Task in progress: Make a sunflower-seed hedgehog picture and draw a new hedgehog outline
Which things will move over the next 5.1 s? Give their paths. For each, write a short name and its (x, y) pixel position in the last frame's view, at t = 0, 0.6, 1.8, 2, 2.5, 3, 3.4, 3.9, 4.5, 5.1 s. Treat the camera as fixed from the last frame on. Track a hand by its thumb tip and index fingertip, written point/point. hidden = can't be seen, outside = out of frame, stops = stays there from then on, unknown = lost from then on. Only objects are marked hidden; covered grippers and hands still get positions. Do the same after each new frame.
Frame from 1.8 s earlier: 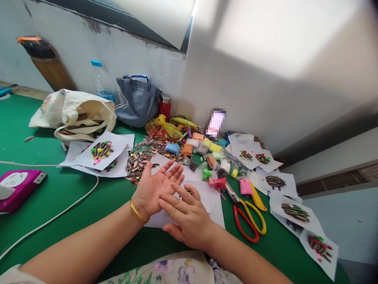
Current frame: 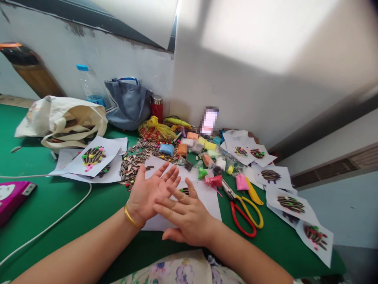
sunflower-seed hedgehog card: (185, 192) (185, 192) (185, 192) (185, 192) (185, 192) (185, 192) (185, 192) (185, 192) (185, 192) (192, 202)
left hand: (147, 165)/(168, 164) (149, 166)/(169, 166) (154, 165)/(169, 166) (155, 165)/(169, 167) (155, 165)/(170, 167) (155, 165)/(170, 167) (156, 165)/(169, 168) (169, 183)/(171, 181) (167, 184)/(168, 186) (170, 180)/(168, 182)
right hand: (160, 240)/(154, 208) (172, 210)/(158, 200) (198, 195)/(197, 196) (195, 200)/(196, 198) (194, 200)/(195, 198) (196, 199)/(194, 196) (195, 198)/(193, 198) (207, 183)/(203, 184) (202, 182)/(201, 184) (205, 178)/(202, 180)

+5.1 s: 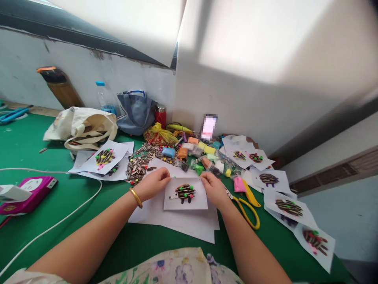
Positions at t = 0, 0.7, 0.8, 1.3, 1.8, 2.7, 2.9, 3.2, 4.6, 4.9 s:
sunflower-seed hedgehog card: (185, 193) (159, 172) (136, 160) (97, 156) stops
small bag of green clay: (198, 168) (198, 168) (198, 168) (198, 168) (198, 168) (198, 168) (198, 168) (198, 168) (187, 178) (184, 180)
left hand: (170, 179)/(169, 181) (143, 178)/(140, 176) (120, 171)/(117, 170) (81, 168)/(82, 165) unknown
right hand: (203, 178)/(200, 180) (202, 176)/(197, 176) (200, 176)/(196, 177) (198, 178)/(194, 178) (197, 179)/(193, 179) (192, 190)/(189, 191) (192, 190)/(189, 191) (192, 189)/(189, 190) (193, 177)/(188, 173) (192, 178)/(186, 174)

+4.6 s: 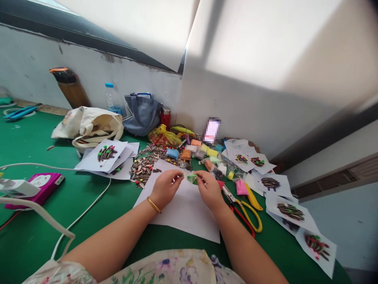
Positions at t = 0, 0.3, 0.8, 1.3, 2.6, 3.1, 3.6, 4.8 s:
small bag of green clay: (192, 178) (190, 180) (189, 181) (188, 185) (201, 167) stops
blank white paper sheet: (182, 205) (182, 205) (182, 205) (182, 205) (175, 193) (178, 206) stops
left hand: (182, 178)/(183, 176) (183, 178)/(183, 176) (182, 180)/(185, 178) (185, 182)/(187, 181) (191, 232)/(196, 220) (175, 189)/(179, 186) (179, 193)/(181, 188) (170, 180)/(171, 177)
right hand: (198, 177)/(192, 173) (196, 179)/(191, 175) (194, 180)/(190, 177) (192, 184)/(187, 180) (195, 191)/(189, 183) (191, 197)/(186, 187) (191, 197)/(187, 186) (202, 186)/(197, 180)

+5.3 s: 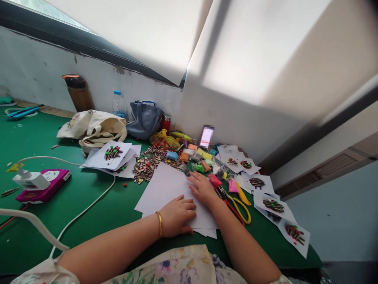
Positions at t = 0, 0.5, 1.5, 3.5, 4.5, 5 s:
blank white paper sheet: (176, 193) (180, 190) (179, 188) (204, 185) (200, 163) (203, 152)
left hand: (192, 236)/(196, 220) (191, 217)/(192, 220) (191, 212)/(191, 216) (177, 190)/(180, 190) (170, 171)/(170, 170) (162, 158)/(161, 157)
right hand: (191, 186)/(187, 178) (201, 173)/(197, 169) (201, 173)/(198, 171) unknown

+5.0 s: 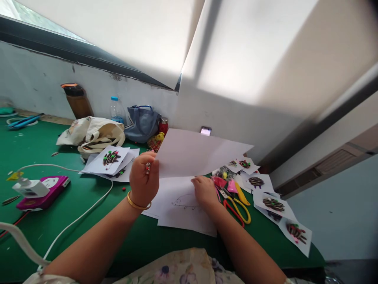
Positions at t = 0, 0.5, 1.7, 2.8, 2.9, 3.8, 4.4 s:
blank white paper sheet: (196, 154) (198, 161) (189, 181) (186, 191) (186, 191) (189, 188) (185, 200)
paper with pencil hedgehog outline: (187, 205) (183, 211) (193, 211) (189, 221) (189, 221) (209, 197) (249, 185)
left hand: (157, 162)/(155, 161) (158, 159)/(156, 159) (188, 199)/(191, 200) (184, 201)/(182, 203) (183, 201)/(181, 203) (176, 191)/(181, 182) (182, 228)/(183, 224)
right hand: (194, 187)/(190, 184) (176, 207)/(175, 195) (190, 229)/(185, 224) (191, 233)/(188, 232) (191, 232)/(189, 233) (227, 201)/(224, 204) (273, 197)/(269, 192)

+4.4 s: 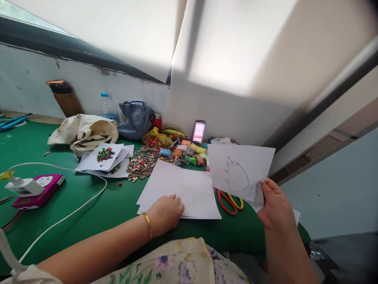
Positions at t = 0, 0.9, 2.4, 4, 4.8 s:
blank white paper sheet: (180, 191) (179, 179) (176, 188) (171, 171) (176, 186)
left hand: (177, 217)/(178, 213) (180, 194)/(179, 198) (189, 220)/(190, 202) (157, 157)/(153, 158) (165, 164)/(164, 168)
right hand: (259, 182)/(257, 179) (185, 221)/(180, 205) (209, 187)/(210, 173) (192, 171)/(188, 170) (200, 139)/(203, 129)

